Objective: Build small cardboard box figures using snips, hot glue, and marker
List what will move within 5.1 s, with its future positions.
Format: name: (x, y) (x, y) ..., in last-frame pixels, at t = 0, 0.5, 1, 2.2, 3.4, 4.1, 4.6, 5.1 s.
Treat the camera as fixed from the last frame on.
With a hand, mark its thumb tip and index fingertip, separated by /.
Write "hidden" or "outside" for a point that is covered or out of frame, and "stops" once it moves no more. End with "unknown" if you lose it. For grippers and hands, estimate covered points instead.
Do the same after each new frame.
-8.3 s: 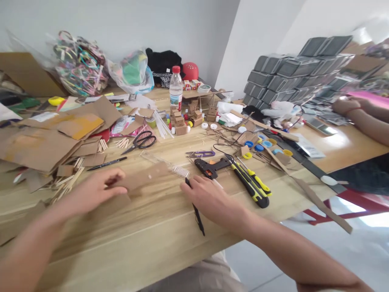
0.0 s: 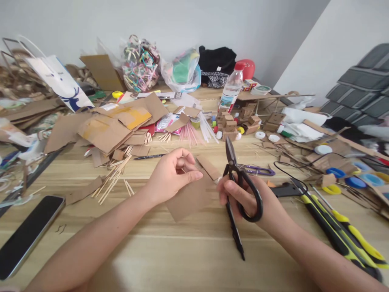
black scissors: (238, 178) (261, 170) (246, 184) (253, 175) (227, 210) (231, 205) stops
brown cardboard piece: (189, 197) (207, 176) (202, 172) (214, 166) (198, 146) (206, 154) stops
left hand: (207, 176)/(188, 165) (201, 182)/(191, 175) (197, 152)/(188, 156) (206, 179)/(194, 182) (198, 161)/(187, 167) (205, 174)/(193, 180) (205, 174)/(192, 181) (208, 164)/(196, 176)
right hand: (215, 181)/(221, 196) (228, 172)/(231, 184) (215, 188)/(224, 206) (219, 177)/(227, 182) (229, 216)/(227, 236) (229, 207)/(231, 219) (224, 205)/(225, 220) (219, 205)/(223, 219)

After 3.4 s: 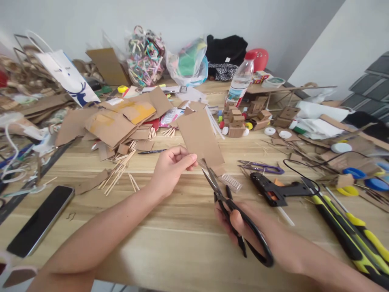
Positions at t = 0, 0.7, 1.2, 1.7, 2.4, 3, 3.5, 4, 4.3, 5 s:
brown cardboard piece: (201, 141) (210, 150) (208, 149) (210, 150) (208, 153) (207, 157) (206, 157) (205, 156) (209, 161) (209, 162)
left hand: (202, 156)/(190, 163) (208, 170)/(196, 176) (208, 170)/(194, 176) (211, 159)/(199, 172) (208, 159)/(195, 174) (209, 162)/(194, 182) (206, 163)/(194, 178) (203, 159)/(192, 173) (208, 166)/(197, 179) (208, 166)/(196, 180)
right hand: (231, 213)/(229, 233) (232, 204)/(234, 216) (226, 202)/(228, 216) (221, 201)/(226, 215) (225, 205)/(229, 218) (218, 203)/(227, 222) (211, 204)/(234, 220) (227, 204)/(237, 222) (226, 203)/(236, 221) (213, 199)/(234, 221)

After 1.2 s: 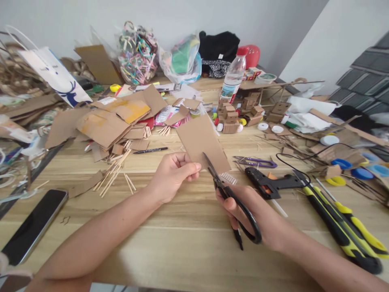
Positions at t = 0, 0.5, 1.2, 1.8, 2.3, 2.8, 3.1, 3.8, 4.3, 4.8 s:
brown cardboard piece: (202, 146) (204, 146) (202, 150) (202, 154) (200, 154) (200, 153) (204, 158) (204, 158) stops
left hand: (203, 166)/(190, 173) (206, 155)/(194, 169) (202, 156)/(190, 171) (204, 158)/(190, 179) (201, 160)/(189, 176) (198, 156)/(187, 170) (203, 162)/(193, 176) (203, 162)/(192, 177) (196, 149)/(182, 165) (195, 151)/(185, 170)
right hand: (221, 197)/(224, 211) (216, 197)/(222, 210) (220, 200)/(226, 212) (214, 199)/(224, 216) (207, 200)/(230, 214) (223, 199)/(233, 216) (221, 198)/(232, 216) (209, 195)/(230, 215) (208, 197)/(229, 214) (216, 196)/(230, 216)

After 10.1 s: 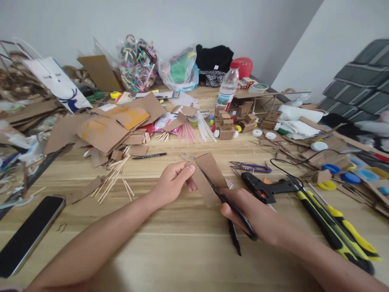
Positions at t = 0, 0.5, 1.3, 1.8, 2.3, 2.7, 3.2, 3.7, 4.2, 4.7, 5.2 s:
black scissors: (225, 200) (228, 196) (262, 172) (232, 185) (220, 168) (218, 190) stops
brown cardboard piece: (210, 174) (210, 180) (209, 186) (190, 150) (193, 148) (187, 143) (190, 145) (188, 144) (188, 146) (192, 149) (194, 153)
narrow cardboard strip: (204, 187) (208, 190) (139, 174) stops
left hand: (203, 164)/(193, 183) (205, 166)/(195, 184) (195, 177)/(207, 176) (196, 151)/(182, 153) (209, 162)/(198, 165) (201, 155)/(194, 153) (205, 160)/(196, 158) (206, 161)/(193, 160) (210, 164)/(194, 164) (213, 167)/(197, 166) (215, 171)/(199, 166)
right hand: (209, 199)/(229, 213) (209, 194)/(229, 210) (262, 173)/(259, 191) (224, 183)/(229, 199) (202, 170)/(213, 185) (213, 186)/(211, 197) (212, 189)/(213, 200) (199, 190)/(218, 205) (199, 188)/(216, 204) (199, 186)/(215, 202) (212, 188)/(215, 202)

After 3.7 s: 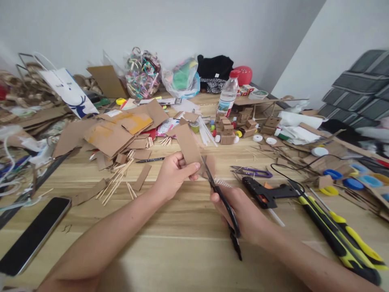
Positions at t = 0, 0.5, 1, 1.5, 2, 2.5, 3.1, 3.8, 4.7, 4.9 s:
brown cardboard piece: (190, 148) (190, 150) (193, 154) (195, 157) (199, 162) (199, 162) (197, 165) (198, 169) (199, 171) (197, 168)
left hand: (207, 165)/(195, 164) (211, 168)/(196, 168) (213, 170)/(198, 169) (215, 174)/(200, 170) (220, 180)/(203, 178) (217, 171)/(201, 172) (207, 160)/(195, 164) (208, 163)/(195, 166) stops
right hand: (200, 193)/(219, 208) (201, 191)/(217, 207) (200, 189)/(216, 205) (213, 190)/(216, 205) (209, 190)/(200, 202) (202, 190)/(213, 207) (201, 196)/(213, 210) (198, 195)/(208, 210) unknown

